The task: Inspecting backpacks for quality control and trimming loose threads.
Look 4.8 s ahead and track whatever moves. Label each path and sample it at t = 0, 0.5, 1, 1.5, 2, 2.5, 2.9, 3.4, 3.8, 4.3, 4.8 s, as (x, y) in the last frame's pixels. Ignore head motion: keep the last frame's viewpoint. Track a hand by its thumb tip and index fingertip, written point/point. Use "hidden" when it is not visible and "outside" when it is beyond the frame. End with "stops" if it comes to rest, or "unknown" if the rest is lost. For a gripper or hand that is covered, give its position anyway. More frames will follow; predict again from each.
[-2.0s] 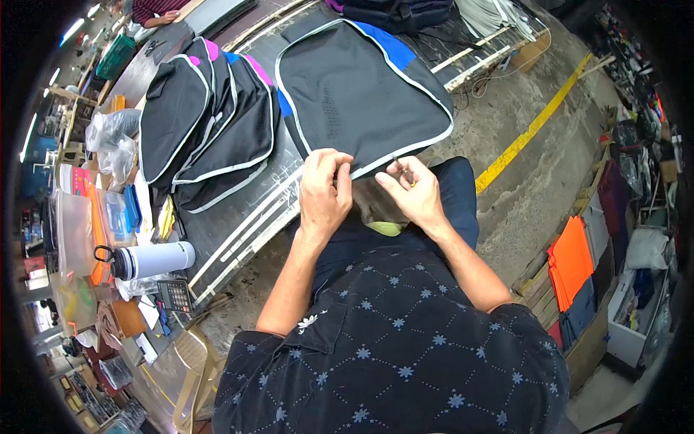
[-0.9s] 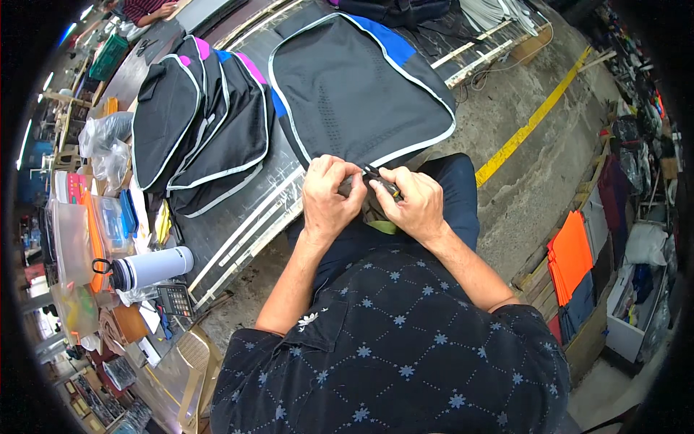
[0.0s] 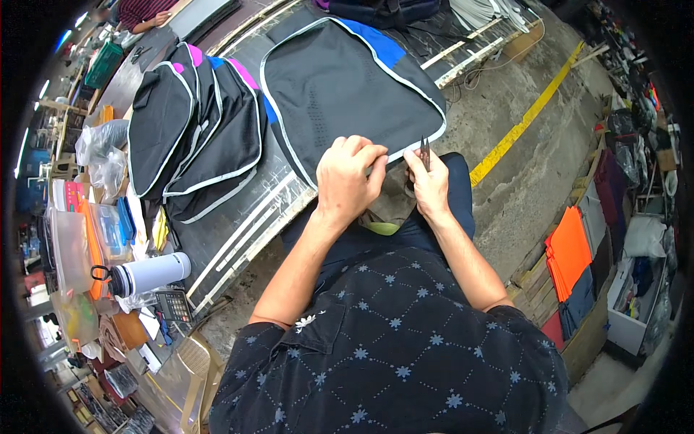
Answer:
small thread snips: (425, 155) (424, 160) (423, 161) (422, 163) (419, 173) (414, 177) (427, 178) (398, 180) (402, 176) (329, 166) (351, 156)
left hand: (381, 159)/(381, 151) (383, 148)/(382, 148) (390, 153)/(387, 153) (393, 158)/(391, 156) (388, 158)/(385, 158) (390, 160)/(386, 160) (260, 167)/(270, 183) (316, 183)/(317, 192) (326, 179)/(327, 184) (326, 185)/(324, 184) (319, 179)/(309, 163)
right hand: (405, 150)/(407, 158) (405, 156)/(406, 161) (406, 157)/(406, 160) (405, 158)/(405, 159) (409, 172)/(421, 160) (404, 174)/(412, 168) (407, 168)/(418, 169) (381, 177)/(392, 182) (390, 175)/(401, 177) (323, 171)/(326, 163) (337, 162)/(336, 168)

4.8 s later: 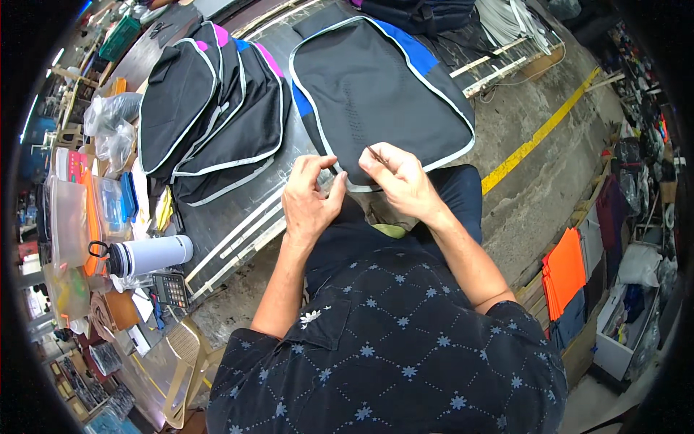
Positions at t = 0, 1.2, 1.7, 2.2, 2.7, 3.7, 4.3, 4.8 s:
small thread snips: (376, 156) (349, 175) (346, 177) (346, 177) (373, 169) (356, 152) (486, 120) (503, 136)
left hand: (340, 175)/(332, 158) (321, 172)/(321, 174) (321, 172)/(321, 174) (322, 175)/(323, 176) (287, 161)/(297, 169) (326, 157)/(330, 163) (305, 166)/(309, 180) (293, 164)/(285, 168)
right hand: (362, 161)/(359, 166) (347, 183)/(347, 166) (346, 183)/(345, 170) (347, 183)/(345, 170) (356, 173)/(360, 150) (339, 148)/(340, 151) (466, 120)/(450, 124) (491, 129)/(493, 129)

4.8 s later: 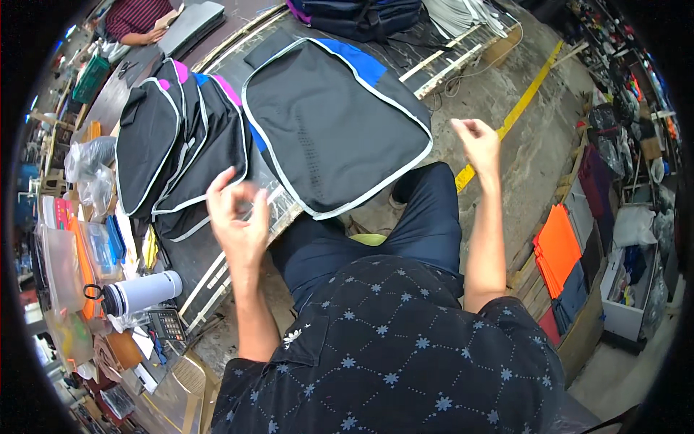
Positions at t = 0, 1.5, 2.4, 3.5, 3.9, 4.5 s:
black and blue backpack with grey piping: (331, 124) (324, 133) (323, 134) (327, 136) (330, 138) (334, 138)
small thread snips: (468, 128) (426, 157) (439, 152) (491, 157) (508, 160) (437, 183)
left hand: (260, 188)/(253, 192) (396, 145)/(378, 125) (394, 144)/(380, 123) (418, 185)/(422, 166) (234, 188)/(232, 163) (294, 207)/(301, 194)
right hand: (454, 124)/(457, 123) (412, 150)/(414, 145) (419, 144)/(421, 142) (432, 143)/(431, 151) (490, 146)/(486, 148) (419, 175)/(417, 196)

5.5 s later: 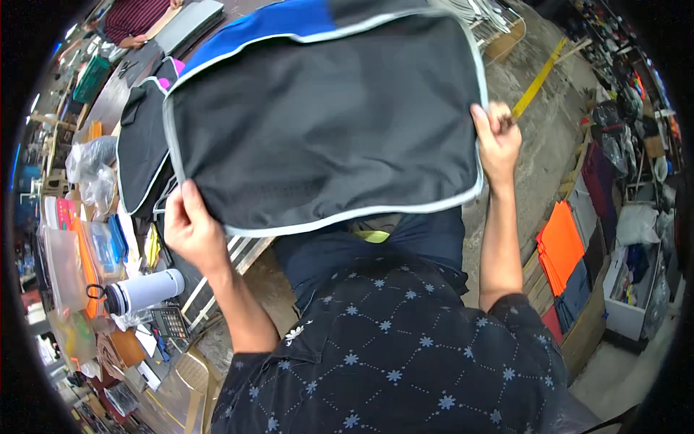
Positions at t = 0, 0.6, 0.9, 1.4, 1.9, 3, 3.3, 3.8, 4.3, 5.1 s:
black and blue backpack with grey piping: (329, 125) (317, 138) (316, 137) (304, 141) (304, 141) (303, 142) (304, 142) (303, 144) (305, 144) (310, 144)
small thread snips: (506, 123) (471, 135) (454, 147) (438, 153) (419, 141) (444, 146) (417, 138) (442, 139) (424, 142) (444, 144)
left hand: (190, 178)/(196, 177) (279, 187)/(272, 171) (426, 162)/(421, 142) (388, 114)/(395, 114) (394, 121)/(401, 119) (386, 124)/(396, 122) (389, 130)/(399, 128) (391, 133)/(401, 129) (392, 133)/(402, 131) (408, 152)/(406, 142)
right hand: (470, 107)/(489, 129) (446, 127)/(449, 136) (443, 144)/(445, 141) (423, 150)/(431, 137) (406, 140)/(416, 127) (428, 136)/(437, 127) (402, 136)/(413, 120) (423, 133)/(428, 125) (413, 139)/(420, 135) (433, 132)/(433, 131)

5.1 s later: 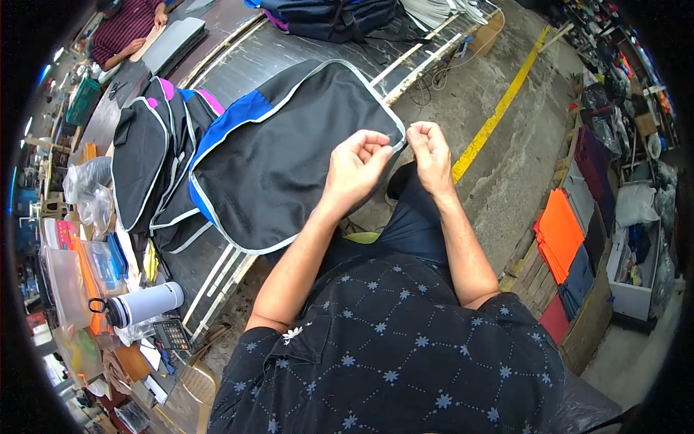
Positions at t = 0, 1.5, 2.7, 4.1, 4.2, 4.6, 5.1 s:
small thread snips: (422, 139) (424, 161) (393, 153) (385, 159) (387, 158) (390, 161) (393, 173)
left hand: (386, 151)/(384, 141) (393, 175)/(402, 166) (352, 146)/(358, 134) (355, 155)/(361, 144) (356, 155)/(363, 144) (359, 156)/(365, 143) (366, 155)/(372, 146)
right hand: (409, 129)/(409, 127) (417, 165)/(420, 153) (377, 152)/(388, 139) (363, 158)/(371, 141) (369, 156)/(372, 142) (378, 159)/(381, 148) (382, 165)/(388, 158)

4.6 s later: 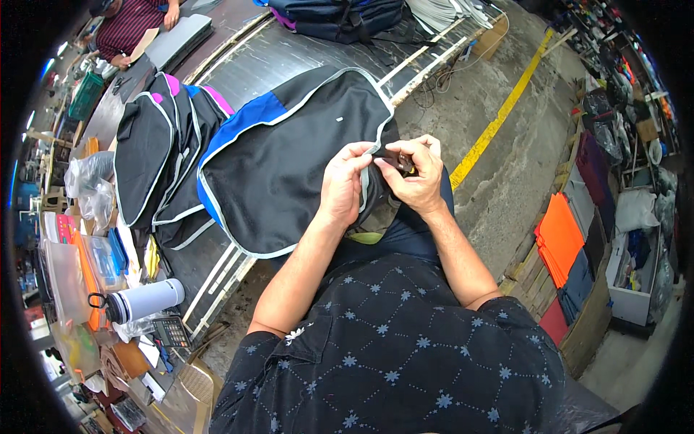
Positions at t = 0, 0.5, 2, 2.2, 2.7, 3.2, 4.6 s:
black and blue backpack with grey piping: (293, 159) (294, 160) (300, 172) (301, 174) (315, 163) (306, 105) (299, 101)
small thread snips: (397, 162) (399, 173) (426, 134) (431, 134) (460, 143) (419, 107) (373, 136)
left hand: (366, 155)/(372, 143) (373, 155)/(379, 147) (355, 183)/(364, 180) (367, 194)/(374, 191) (414, 209)/(413, 207) (295, 40)/outside (317, 161)/(303, 151)
right hand: (384, 159)/(388, 148) (389, 165)/(395, 158) (410, 135)/(406, 139) (417, 137)/(414, 141) (442, 131)/(443, 135) (396, 110)/(394, 114) (357, 136)/(376, 141)

